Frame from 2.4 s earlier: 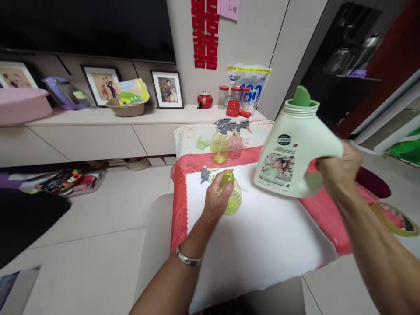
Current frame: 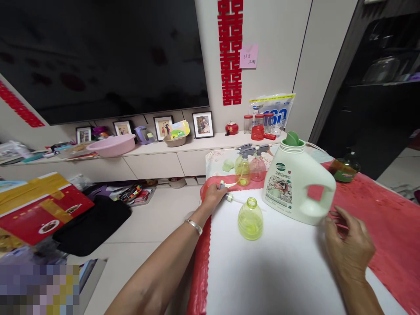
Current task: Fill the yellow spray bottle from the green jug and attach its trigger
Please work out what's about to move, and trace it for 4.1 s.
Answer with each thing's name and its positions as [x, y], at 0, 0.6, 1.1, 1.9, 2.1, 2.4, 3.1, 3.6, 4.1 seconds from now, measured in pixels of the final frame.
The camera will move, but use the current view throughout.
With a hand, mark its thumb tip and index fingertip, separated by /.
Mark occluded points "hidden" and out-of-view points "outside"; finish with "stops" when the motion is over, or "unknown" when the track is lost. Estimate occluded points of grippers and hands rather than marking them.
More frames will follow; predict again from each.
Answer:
grey and green spray trigger head: [224, 188] [206, 144] [234, 149] [259, 187] [262, 188] [260, 192] [257, 197] stops
left hand: [229, 189]/[222, 191] [209, 137]/[208, 136] [241, 149]/[242, 142] [261, 188]/[267, 176] [262, 190]/[269, 178] [256, 189]/[263, 178] [253, 204]/[254, 202] [251, 205]/[251, 199] [249, 206]/[251, 201]
right hand: [330, 217]/[337, 205] [331, 217]/[336, 207] [332, 217]/[338, 206] [315, 217]/[316, 210] [293, 210]/[292, 198] [267, 198]/[266, 204] [281, 198]/[270, 204] [255, 206]/[254, 202] [253, 207]/[264, 214]

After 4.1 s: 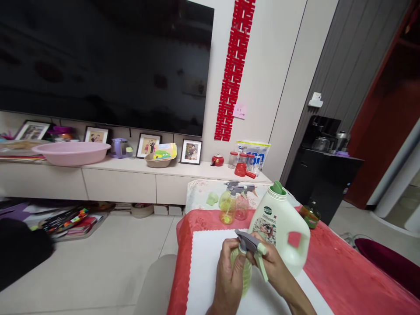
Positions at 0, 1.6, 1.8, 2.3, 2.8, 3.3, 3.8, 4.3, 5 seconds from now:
left hand: [241, 252]/[242, 246] [246, 262]/[243, 247] [246, 260]/[244, 246] [242, 260]/[241, 244] stops
right hand: [247, 253]/[256, 262] [241, 254]/[248, 261] [241, 254]/[245, 257] [242, 254]/[241, 250] [245, 254]/[243, 251] [242, 256]/[242, 243] [238, 254]/[241, 248] [242, 252]/[243, 248] [242, 252]/[242, 246]

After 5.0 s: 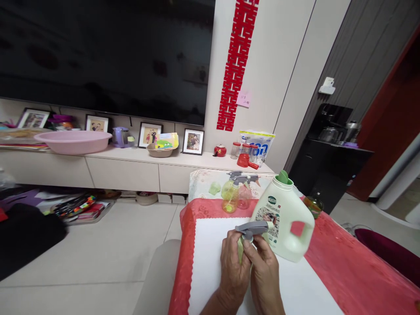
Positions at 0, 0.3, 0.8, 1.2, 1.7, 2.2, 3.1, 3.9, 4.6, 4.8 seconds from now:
grey and green spray trigger head: [253, 230] [253, 231] [253, 234] [254, 234] [254, 235] [250, 235] [244, 231] [247, 229] [247, 226] [245, 225]
left hand: [243, 245]/[243, 235] [244, 245]/[244, 234] [243, 246]/[242, 231] [244, 246]/[241, 236] [242, 243]/[244, 235] [244, 248]/[242, 233] [245, 247]/[238, 231] [246, 249]/[243, 233] [256, 259]/[243, 231] unknown
right hand: [245, 239]/[245, 234] [250, 243]/[244, 236] [248, 245]/[243, 240] [250, 246]/[246, 236] [249, 246]/[244, 231] [247, 244]/[247, 237] [244, 242]/[241, 228] stops

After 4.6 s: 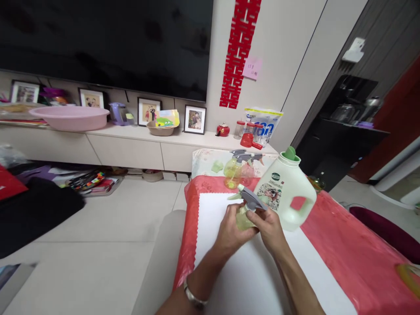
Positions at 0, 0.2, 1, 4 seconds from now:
yellow translucent spray bottle: [244, 220] [246, 219] [252, 217] [327, 195]
grey and green spray trigger head: [250, 199] [247, 199] [272, 193] [341, 179]
right hand: [247, 211]/[243, 201] [245, 210]/[242, 199] [267, 204]/[267, 200] [336, 209]/[344, 207]

